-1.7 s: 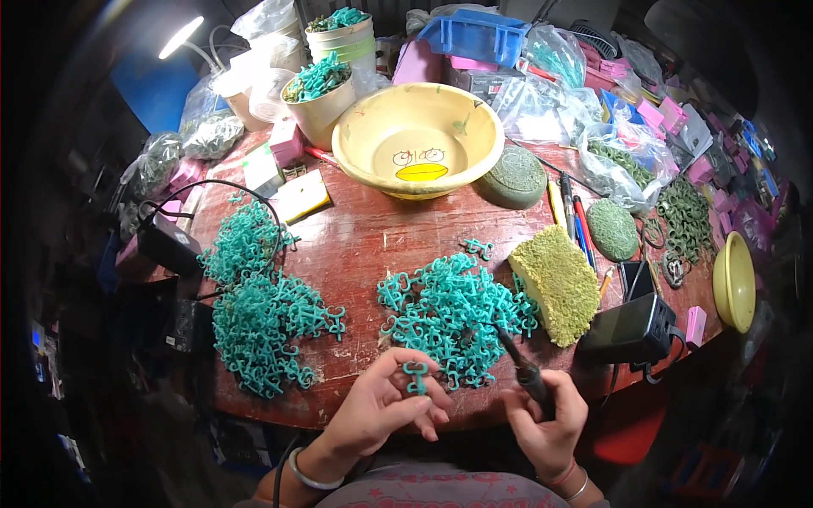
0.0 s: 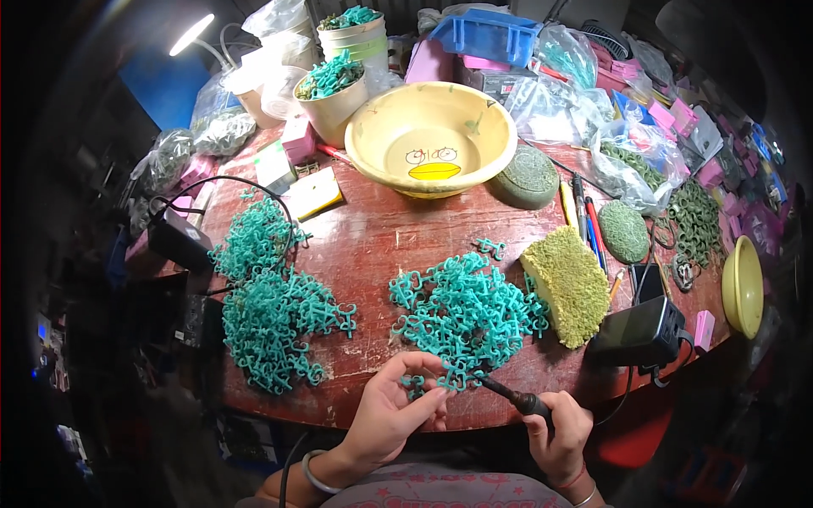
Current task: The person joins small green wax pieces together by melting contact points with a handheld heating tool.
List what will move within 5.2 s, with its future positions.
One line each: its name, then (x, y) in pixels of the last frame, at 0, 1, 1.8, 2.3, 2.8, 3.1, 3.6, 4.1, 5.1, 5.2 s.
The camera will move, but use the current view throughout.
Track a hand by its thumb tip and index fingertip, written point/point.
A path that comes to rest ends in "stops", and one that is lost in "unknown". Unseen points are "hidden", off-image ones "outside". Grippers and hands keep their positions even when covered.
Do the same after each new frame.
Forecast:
black soldering iron: (522, 401) (511, 402) (597, 380) (515, 407) (529, 408) (590, 361) (483, 374) (498, 389) (547, 405) (526, 404)
handful of green wax pieces: (414, 385) (414, 387) (415, 387) (413, 387) (413, 387) (422, 385) (396, 403) (418, 403) (411, 385) (413, 387)
small green wax piece: hidden hidden hidden hidden hidden hidden hidden (462, 398) (451, 374) (452, 375)
left hand: (442, 393)/(438, 365) (443, 398)/(442, 364) (447, 399)/(448, 367) (445, 398)/(446, 366) (444, 398)/(446, 365) (435, 406)/(438, 380) (434, 417)/(425, 402) (458, 411)/(459, 394) (445, 393)/(448, 367) (448, 392)/(450, 366)
right hand: (518, 412)/(536, 403) (504, 416)/(530, 410) (593, 395)/(608, 387) (511, 420)/(531, 412) (513, 419)/(534, 413) (590, 383)/(603, 378) (497, 389)/(506, 378) (475, 409)/(495, 397) (533, 413)/(553, 403) (516, 413)/(537, 406)

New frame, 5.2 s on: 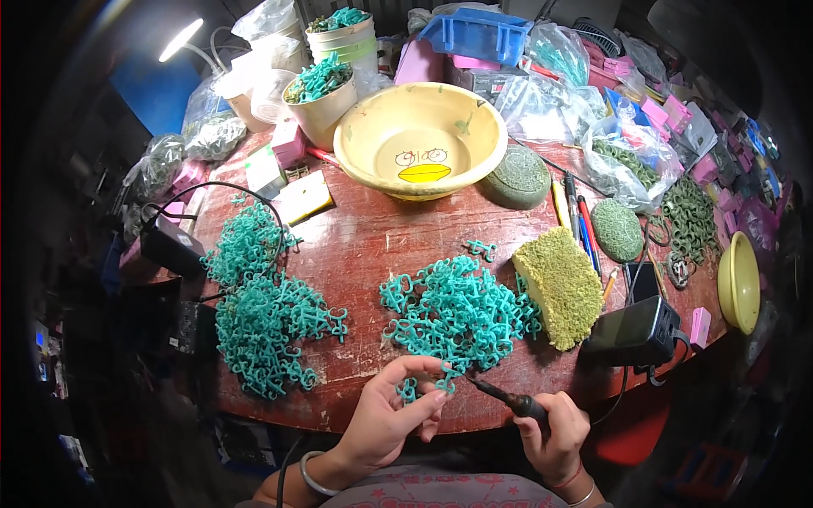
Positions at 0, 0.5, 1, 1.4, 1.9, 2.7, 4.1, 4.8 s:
black soldering iron: (521, 405) (513, 403) (511, 403) (581, 383) (591, 361) (579, 370) (584, 366) (504, 407)
handful of green wax pieces: (406, 390) (406, 391) (406, 390) (408, 390) (412, 388) (386, 372) (402, 398) (404, 393)
left hand: (442, 395)/(443, 369) (442, 398)/(440, 365) (441, 399)/(440, 365) (441, 398)/(443, 366) (421, 405)/(427, 377) (404, 359)/(404, 350) (433, 406)/(426, 387) (434, 398)/(433, 368)
right hand: (511, 414)/(532, 407) (504, 415)/(530, 408) (503, 414)/(529, 408) (574, 397)/(585, 388) (592, 388)/(606, 381) (575, 394)/(584, 384) (584, 390)/(599, 383) (499, 419)/(522, 411)

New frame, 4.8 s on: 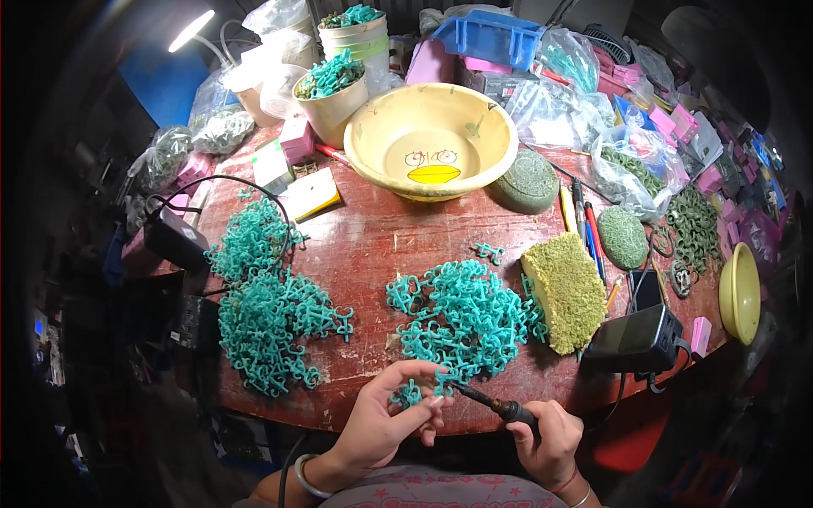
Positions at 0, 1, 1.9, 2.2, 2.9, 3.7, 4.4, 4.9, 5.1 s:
black soldering iron: (507, 410) (586, 380) (480, 328) (492, 341) (483, 407) (559, 402) (513, 408) stops
left hand: (438, 400)/(438, 370) (437, 403)/(441, 372) (437, 406)/(436, 401) (451, 406)/(458, 399) (443, 402)/(448, 381) (448, 404)/(451, 370) stops
right hand: (502, 422)/(525, 414) (586, 399)/(593, 390) (491, 353)/(507, 335) (493, 362)/(508, 348) (481, 406)/(491, 398) (547, 411)/(561, 404) (505, 420)/(530, 412) stops

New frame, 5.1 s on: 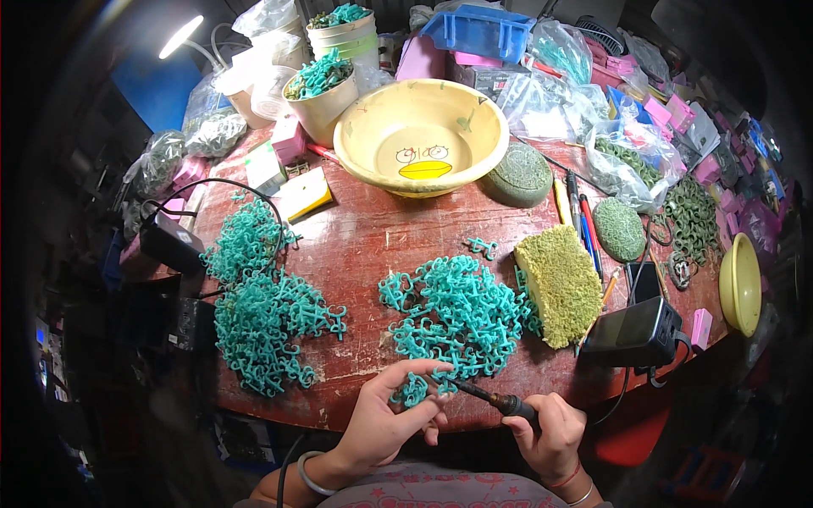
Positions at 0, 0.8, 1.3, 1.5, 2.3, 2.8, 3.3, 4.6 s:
black soldering iron: (508, 404) (597, 373) (504, 353) (501, 360) (511, 410) (509, 407) (585, 365) (522, 334)
left hand: (440, 403)/(446, 366) (436, 403)/(437, 367) (438, 403)/(438, 370) (437, 403)/(438, 369) (439, 403)/(439, 370) (439, 402)/(438, 368) (432, 406)/(434, 373) (428, 400)/(428, 395)
right hand: (499, 417)/(526, 409) (588, 395)/(598, 387) (492, 374)/(517, 364) (494, 377)/(517, 371) (499, 421)/(527, 413) (497, 421)/(526, 413) (589, 386)/(603, 375) (514, 357)/(537, 345)

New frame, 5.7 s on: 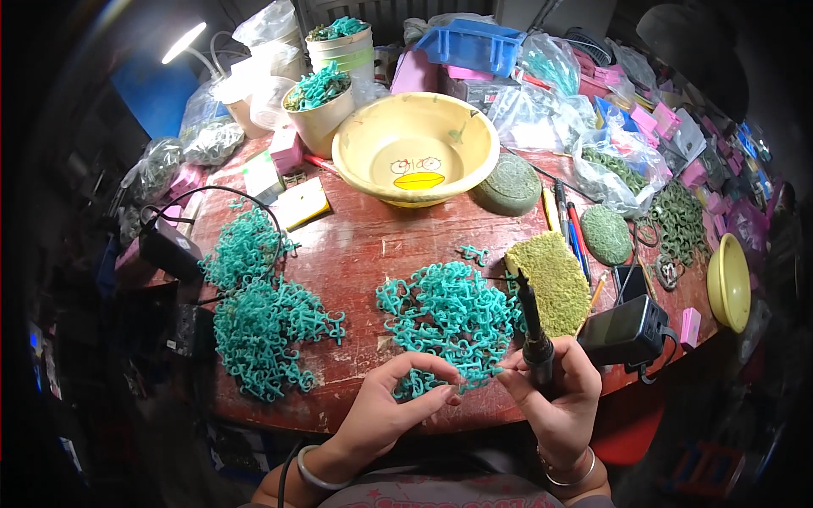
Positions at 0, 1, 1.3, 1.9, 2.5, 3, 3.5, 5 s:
black soldering iron: (536, 347) (524, 353) (511, 356) (481, 369) (477, 352) (480, 368) (509, 366) (509, 402)
handful of green wax pieces: (418, 384) (410, 385) (411, 387) (410, 390) (413, 388) (401, 383) (431, 386) (399, 393)
small green wax piece: (475, 378) (470, 384) (469, 386) (467, 393) (468, 388) (459, 391) (464, 382) (436, 375)
left hand: (445, 388)/(446, 374) (445, 392)/(444, 380) (445, 395)/(443, 384) (449, 401)/(450, 391) (449, 399)/(450, 390) (438, 393)/(441, 383) (465, 398)/(465, 382) (436, 397)/(430, 363)
right hand: (503, 379)/(523, 359) (500, 377)/(518, 361) (503, 375)/(519, 361) (506, 384)/(506, 364) (499, 372)/(503, 353) (484, 392)/(496, 374) (487, 396)/(501, 380) (504, 415)/(525, 408)

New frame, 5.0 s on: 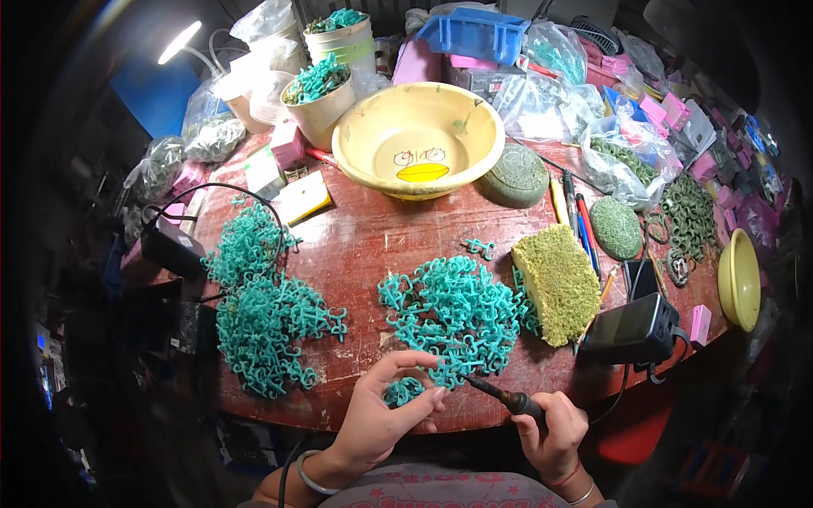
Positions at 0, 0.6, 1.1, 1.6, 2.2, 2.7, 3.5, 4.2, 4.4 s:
black soldering iron: (516, 401) (588, 391) (594, 373) (512, 398) (540, 396) (562, 393) (587, 360) (498, 403) (499, 403)
handful of green wax pieces: (403, 391) (401, 392) (403, 391) (402, 390) (404, 391) (404, 391) (392, 393) (380, 394) (381, 394)
small green wax piece: (441, 373) (439, 377) (440, 377) (441, 374) (442, 375) (443, 375) (433, 374) (420, 375) (421, 375)
left hand: (440, 396)/(435, 361) (438, 396)/(439, 363) (437, 394)/(438, 362) (437, 395)/(438, 362) (439, 395)/(440, 359) (440, 396)/(441, 362) (428, 395)/(428, 363) (415, 394)/(418, 363) (416, 393)/(418, 363)
right hand: (510, 415)/(531, 408) (587, 402)/(603, 404) (592, 389)/(608, 385) (510, 412)/(531, 404) unknown

